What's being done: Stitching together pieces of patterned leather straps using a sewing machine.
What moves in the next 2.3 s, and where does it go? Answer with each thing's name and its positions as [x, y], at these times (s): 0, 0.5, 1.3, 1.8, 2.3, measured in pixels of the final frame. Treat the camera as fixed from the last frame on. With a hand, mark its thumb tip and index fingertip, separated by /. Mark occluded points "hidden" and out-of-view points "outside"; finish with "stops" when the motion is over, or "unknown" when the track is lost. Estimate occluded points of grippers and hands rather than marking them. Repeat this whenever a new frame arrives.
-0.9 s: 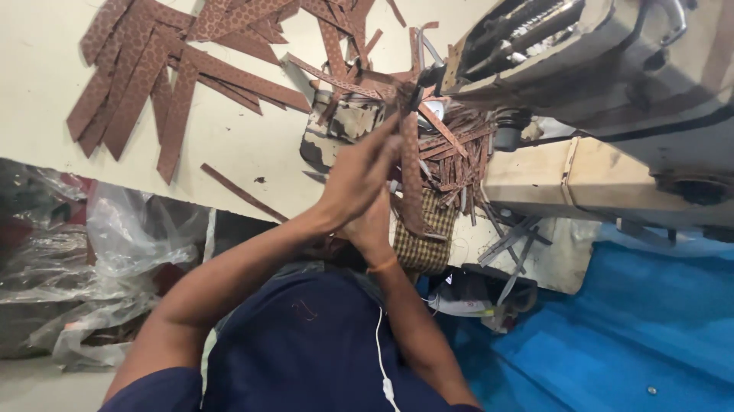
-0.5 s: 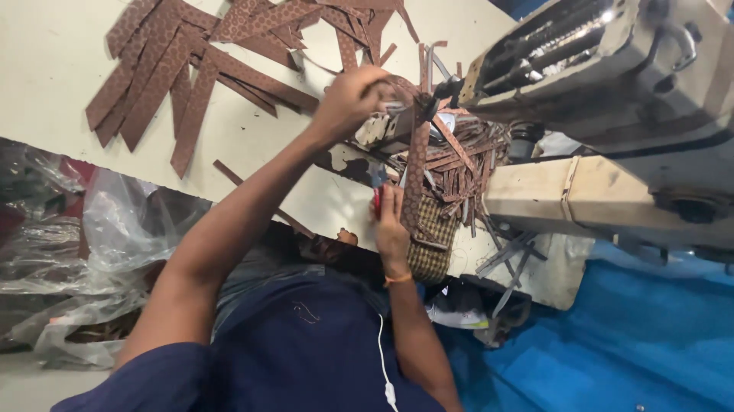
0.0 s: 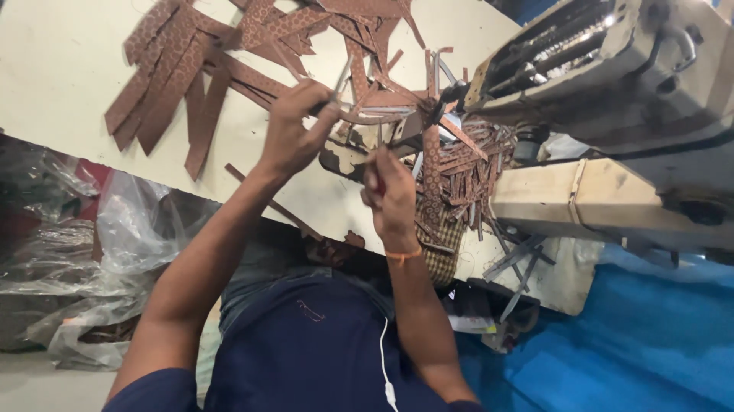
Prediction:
red thread snips: [376, 164] [359, 203] stops
brown patterned leather strap: [431, 174] [436, 147] [411, 64] [425, 63] [434, 58]
brown patterned leather strap: [365, 111] [377, 108] [400, 103] [400, 103] hidden
left hand: [341, 108]/[340, 108] [423, 105]/[421, 114] [425, 147]/[427, 104] [422, 115]/[436, 105] [421, 45]/[418, 60]
right hand: [388, 153]/[370, 163] [400, 182]/[422, 158] [458, 167]/[474, 128] unknown

